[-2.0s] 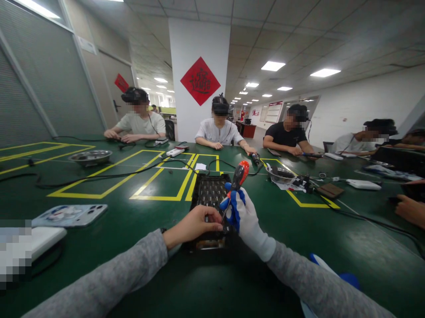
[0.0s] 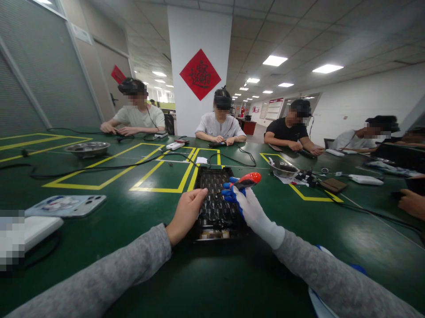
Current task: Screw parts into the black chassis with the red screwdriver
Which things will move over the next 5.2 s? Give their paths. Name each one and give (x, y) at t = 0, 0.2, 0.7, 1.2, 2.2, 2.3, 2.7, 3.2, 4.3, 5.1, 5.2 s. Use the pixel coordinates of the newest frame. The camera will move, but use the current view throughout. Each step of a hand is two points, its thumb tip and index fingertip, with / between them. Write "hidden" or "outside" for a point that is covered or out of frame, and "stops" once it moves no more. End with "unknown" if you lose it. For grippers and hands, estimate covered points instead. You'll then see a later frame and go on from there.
red and black screwdriver: (240, 184) (238, 184) (252, 181) (252, 181) (250, 191) (249, 195) (250, 200) (254, 191) (247, 182) (253, 181) (254, 181)
left hand: (206, 190)/(198, 204) (207, 192)/(197, 206) (208, 201)/(213, 193) (212, 202)/(213, 192) (212, 203)/(211, 195) (212, 203)/(210, 197) (212, 202)/(209, 199) (211, 203)/(209, 202) (226, 213)/(224, 227) (214, 197)/(221, 207) (204, 191)/(210, 187)
right hand: (234, 187)/(233, 178) (230, 190)/(228, 182) (247, 180)/(241, 178) (248, 181)/(241, 177) (240, 199)/(238, 183) (235, 205)/(235, 187) (233, 209)/(232, 189) (243, 199)/(241, 183) (245, 185)/(240, 187) (252, 184)/(245, 185) (254, 182)/(246, 186)

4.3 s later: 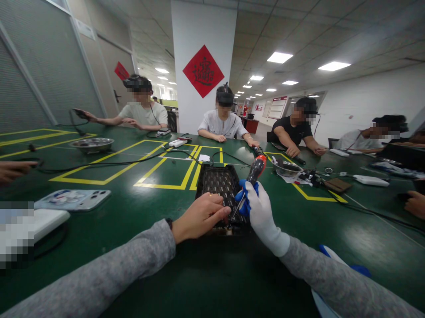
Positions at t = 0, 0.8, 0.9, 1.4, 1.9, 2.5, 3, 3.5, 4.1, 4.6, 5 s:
red and black screwdriver: (251, 180) (256, 179) (257, 179) (253, 181) (246, 174) (235, 171) stops
black chassis: (221, 199) (221, 199) (221, 199) (214, 198) (211, 191) stops
left hand: (229, 210)/(227, 224) (217, 194)/(224, 204) (207, 188)/(213, 184) (193, 189)/(199, 178) (229, 208)/(227, 209) (225, 212)/(226, 213) (223, 210)/(223, 209) (224, 212)/(225, 213) stops
right hand: (249, 183)/(244, 185) (256, 182)/(249, 183) (258, 180)/(249, 184) (250, 179)/(246, 182) (242, 181)/(238, 175) (237, 178)/(229, 181) (239, 181)/(230, 179) (238, 180)/(228, 180) stops

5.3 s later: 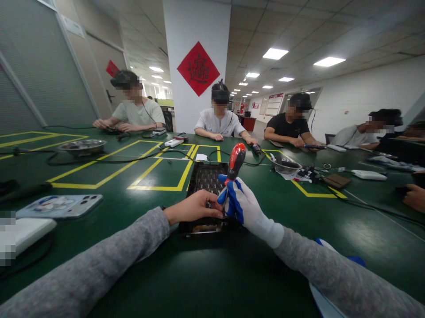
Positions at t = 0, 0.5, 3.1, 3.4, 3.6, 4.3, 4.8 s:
right hand: (232, 183)/(223, 178) (232, 183)/(224, 180) (240, 181)/(229, 176) (240, 181)/(231, 176) (239, 181)/(232, 176) (233, 184)/(227, 182) (234, 184)/(227, 180)

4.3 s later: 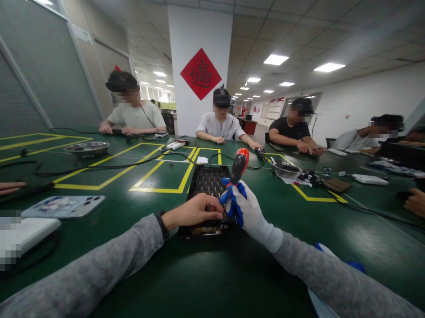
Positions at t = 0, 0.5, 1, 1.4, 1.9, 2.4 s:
red and black screwdriver: (235, 177) (236, 176) (236, 176) (234, 177) (252, 172) (238, 187)
left hand: (223, 219)/(223, 220) (224, 219)/(223, 219) (223, 219)/(223, 219) (223, 219)/(223, 221) (186, 187)/(189, 187) (188, 196)/(192, 187)
right hand: (233, 187)/(227, 185) (234, 187)/(228, 183) (234, 187)/(228, 181) (234, 186)/(228, 181) (253, 173)/(250, 180) (240, 193)/(245, 199)

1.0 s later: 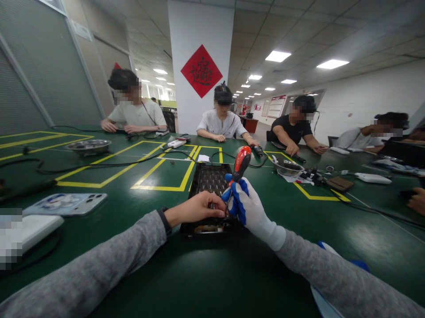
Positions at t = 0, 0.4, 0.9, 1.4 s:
red and black screwdriver: (238, 174) (236, 175) (254, 170) (240, 185)
left hand: (225, 217)/(224, 217) (225, 217)/(225, 219) (187, 185)/(190, 185) (190, 194)/(193, 185)
right hand: (236, 185)/(230, 179) (237, 184)/(230, 179) (256, 171)/(252, 178) (241, 191)/(247, 197)

